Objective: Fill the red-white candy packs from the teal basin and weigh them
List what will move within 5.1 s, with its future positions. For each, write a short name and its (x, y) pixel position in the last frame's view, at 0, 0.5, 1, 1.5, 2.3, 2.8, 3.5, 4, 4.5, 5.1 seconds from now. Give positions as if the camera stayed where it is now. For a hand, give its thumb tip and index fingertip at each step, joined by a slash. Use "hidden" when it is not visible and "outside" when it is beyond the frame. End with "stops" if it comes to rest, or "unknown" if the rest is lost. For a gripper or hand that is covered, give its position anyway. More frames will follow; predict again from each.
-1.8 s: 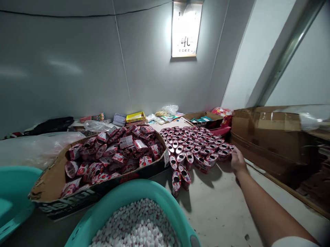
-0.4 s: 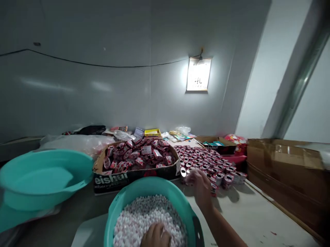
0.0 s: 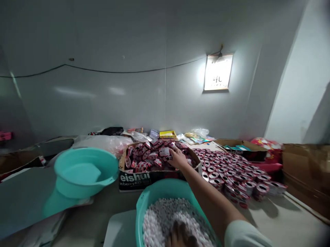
red-white candy pack: hidden (172, 149) (166, 196) (163, 197) (164, 210) (165, 213) (167, 218) (166, 212) (164, 206) (162, 204)
right hand: (168, 162)/(168, 153) (174, 151)/(179, 143) (168, 203)/(168, 190) (177, 236)/(170, 218) (181, 222)/(177, 211) (182, 211)/(181, 195) (175, 202)/(180, 194) (178, 219)/(175, 202) (180, 231)/(174, 203) (179, 227)/(181, 215)

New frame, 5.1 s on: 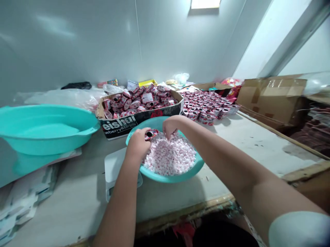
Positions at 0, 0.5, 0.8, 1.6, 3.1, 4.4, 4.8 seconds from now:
left hand: (147, 140)/(150, 129) (152, 141)/(151, 135) (152, 139)/(150, 134) (147, 140)/(149, 132) (145, 141)/(146, 135) (149, 138)/(142, 129) (149, 137)/(141, 131)
right hand: (166, 145)/(167, 139) (153, 136)/(149, 133) (151, 132)/(144, 127) (158, 150)/(154, 143) (160, 153)/(155, 144) (149, 123)/(149, 125) (149, 128)/(148, 131)

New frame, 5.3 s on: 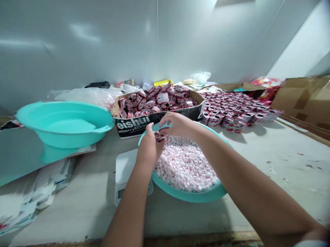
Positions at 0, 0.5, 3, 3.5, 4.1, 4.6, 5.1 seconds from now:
red-white candy pack: (160, 137) (160, 136) (115, 150) (126, 159) (126, 159) (126, 159) (141, 141)
left hand: (163, 140)/(153, 123) (162, 140)/(157, 129) (123, 154)/(113, 145) (100, 160)/(97, 153) (93, 160)/(96, 160) (83, 171)/(85, 166) (150, 148)/(142, 137)
right hand: (160, 132)/(159, 128) (162, 131)/(160, 132) outside (231, 182)/(220, 174) (187, 163)/(181, 162) (188, 161)/(184, 161) (193, 145)/(188, 141)

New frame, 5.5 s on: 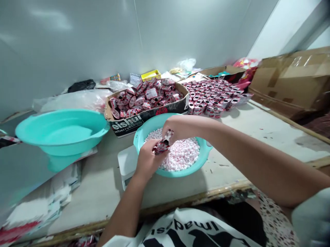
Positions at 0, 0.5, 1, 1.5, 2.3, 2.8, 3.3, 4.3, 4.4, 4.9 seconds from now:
red-white candy pack: (161, 146) (158, 144) (157, 145) (160, 145) (159, 144) (160, 146) (161, 145) (123, 159) stops
handful of pink-white candies: (169, 135) (163, 133) (164, 138) (179, 137) (176, 136) (177, 141) (176, 139) (171, 150) stops
left hand: (168, 150)/(166, 142) (166, 146)/(162, 139) (165, 145)/(161, 144) (165, 147)/(161, 137) (165, 147)/(161, 138) (166, 148)/(162, 139) (167, 148)/(163, 140) (126, 163)/(116, 157) (121, 163)/(113, 158) (102, 163)/(111, 161)
right hand: (172, 141)/(164, 141) (168, 139)/(159, 137) (160, 141)/(155, 144) (169, 137)/(167, 138) (168, 132)/(163, 133) (171, 137)/(164, 141) (166, 136)/(161, 132) (168, 152)/(163, 154) (167, 151)/(162, 152) (166, 147)/(159, 149)

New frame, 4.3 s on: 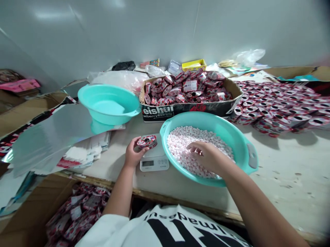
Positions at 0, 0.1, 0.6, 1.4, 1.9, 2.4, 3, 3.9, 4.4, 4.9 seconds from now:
red-white candy pack: (146, 142) (147, 143) (147, 143) (147, 139) (180, 129) (181, 134) (186, 136) (180, 137) (180, 136) (180, 139)
left hand: (149, 147)/(141, 138) (146, 145)/(139, 138) (130, 139)/(136, 140) (149, 142)/(145, 136) (175, 135)/(179, 126) (173, 135)/(180, 129) (177, 137)/(186, 131) (176, 141)/(183, 133) (172, 138)/(180, 132) (173, 140)/(182, 136)
right hand: (194, 152)/(187, 152) (194, 151)/(187, 150) (195, 147)/(186, 146) (192, 147)/(187, 145) (193, 145)/(190, 142) (193, 147)/(190, 146) (194, 148)/(191, 149) (193, 149)/(192, 150) stops

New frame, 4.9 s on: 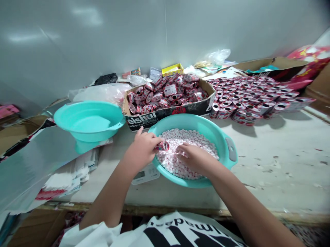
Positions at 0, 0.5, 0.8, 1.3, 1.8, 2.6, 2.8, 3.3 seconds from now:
red-white candy pack: (162, 146) (161, 144) (164, 142) (125, 147) (135, 150) stops
handful of pink-white candies: (183, 154) (181, 153) (182, 153) (182, 154) (181, 155) (168, 139) (167, 136) (165, 140)
left hand: (157, 148)/(165, 143) (156, 146)/(164, 140) (158, 144)/(165, 139) (127, 151)/(121, 144) (136, 154)/(133, 149) (111, 150)/(111, 147) (116, 150)/(118, 147) (115, 149)/(118, 148)
right hand: (178, 154)/(179, 156) (178, 155)/(179, 156) (178, 155)/(179, 156) (178, 155)/(178, 157) (177, 159)/(175, 156) (161, 142)/(164, 144) (159, 140)/(163, 142) (160, 141)/(160, 144)

